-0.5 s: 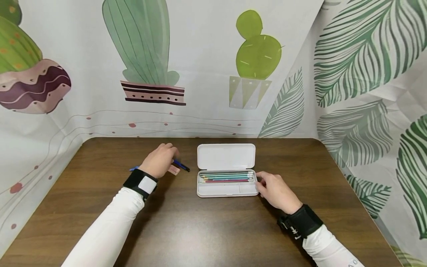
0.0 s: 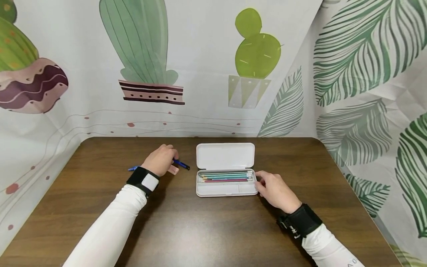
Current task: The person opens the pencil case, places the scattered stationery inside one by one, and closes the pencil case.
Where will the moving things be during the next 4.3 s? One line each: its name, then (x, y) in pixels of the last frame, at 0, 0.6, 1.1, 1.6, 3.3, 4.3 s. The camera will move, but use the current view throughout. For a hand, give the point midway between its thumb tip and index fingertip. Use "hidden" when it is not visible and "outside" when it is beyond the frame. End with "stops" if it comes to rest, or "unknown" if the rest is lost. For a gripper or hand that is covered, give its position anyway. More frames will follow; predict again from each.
blue pen with black ends: (178, 163) (180, 161) (180, 160) (179, 162) (203, 168) (220, 170)
left hand: (175, 165) (176, 165) (176, 164) (169, 161) (194, 168) (209, 169)

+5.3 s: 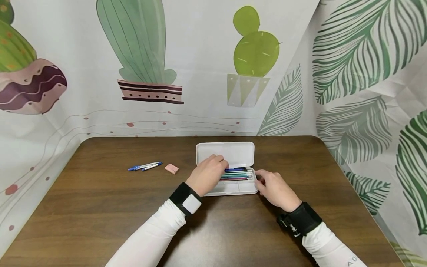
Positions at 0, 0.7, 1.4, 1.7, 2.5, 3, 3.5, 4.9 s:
blue pen with black ends: (231, 170) (235, 173) (236, 175) (236, 176) (236, 178) (230, 177) stops
left hand: (220, 169) (227, 173) (227, 175) (227, 175) (228, 176) (224, 173) (218, 170) (177, 164)

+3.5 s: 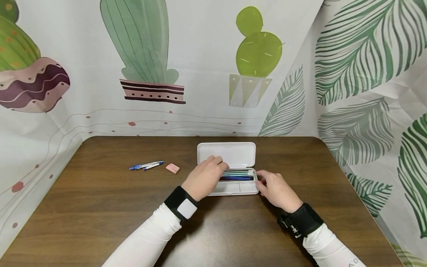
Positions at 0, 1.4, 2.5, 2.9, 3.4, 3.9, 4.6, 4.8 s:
pink eraser: (173, 168) hidden (176, 168) (176, 169) (178, 170) (183, 171) (194, 173) (199, 173)
left hand: (220, 170) (178, 164) (173, 169) (174, 170) (175, 171) (179, 174) (191, 176) (195, 175)

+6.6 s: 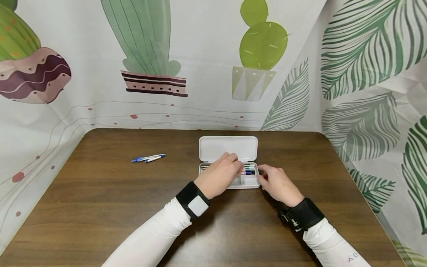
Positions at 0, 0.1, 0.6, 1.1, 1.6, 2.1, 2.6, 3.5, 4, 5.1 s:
pink eraser: (242, 171) (244, 171) (246, 174) (250, 177) (253, 181) (253, 181) (253, 182) (250, 182) stops
left hand: (238, 172) (239, 172) (242, 175) (247, 177) (249, 179) (249, 179) (249, 178) (247, 180) (241, 181) (205, 168)

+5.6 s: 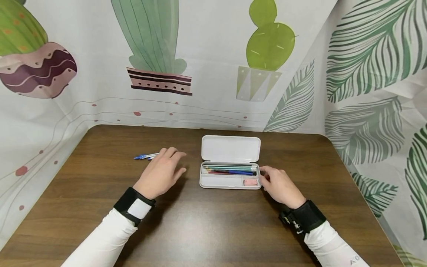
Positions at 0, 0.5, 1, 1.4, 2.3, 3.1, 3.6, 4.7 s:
blue and silver drawing compass: (149, 156) (149, 156) (149, 156) (152, 156) (155, 157) (157, 159) (162, 160) (180, 163)
left hand: (182, 162) (164, 158) (152, 156) (150, 156) (149, 160) (150, 161) (156, 161) (171, 164)

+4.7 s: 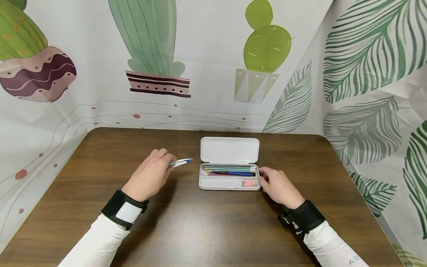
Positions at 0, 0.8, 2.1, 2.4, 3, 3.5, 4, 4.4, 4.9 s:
blue and silver drawing compass: (175, 163) (190, 165) (211, 171) (215, 174) (220, 177) (224, 181) stops
left hand: (170, 165) (184, 167) (204, 172) (208, 175) (213, 178) (217, 180) stops

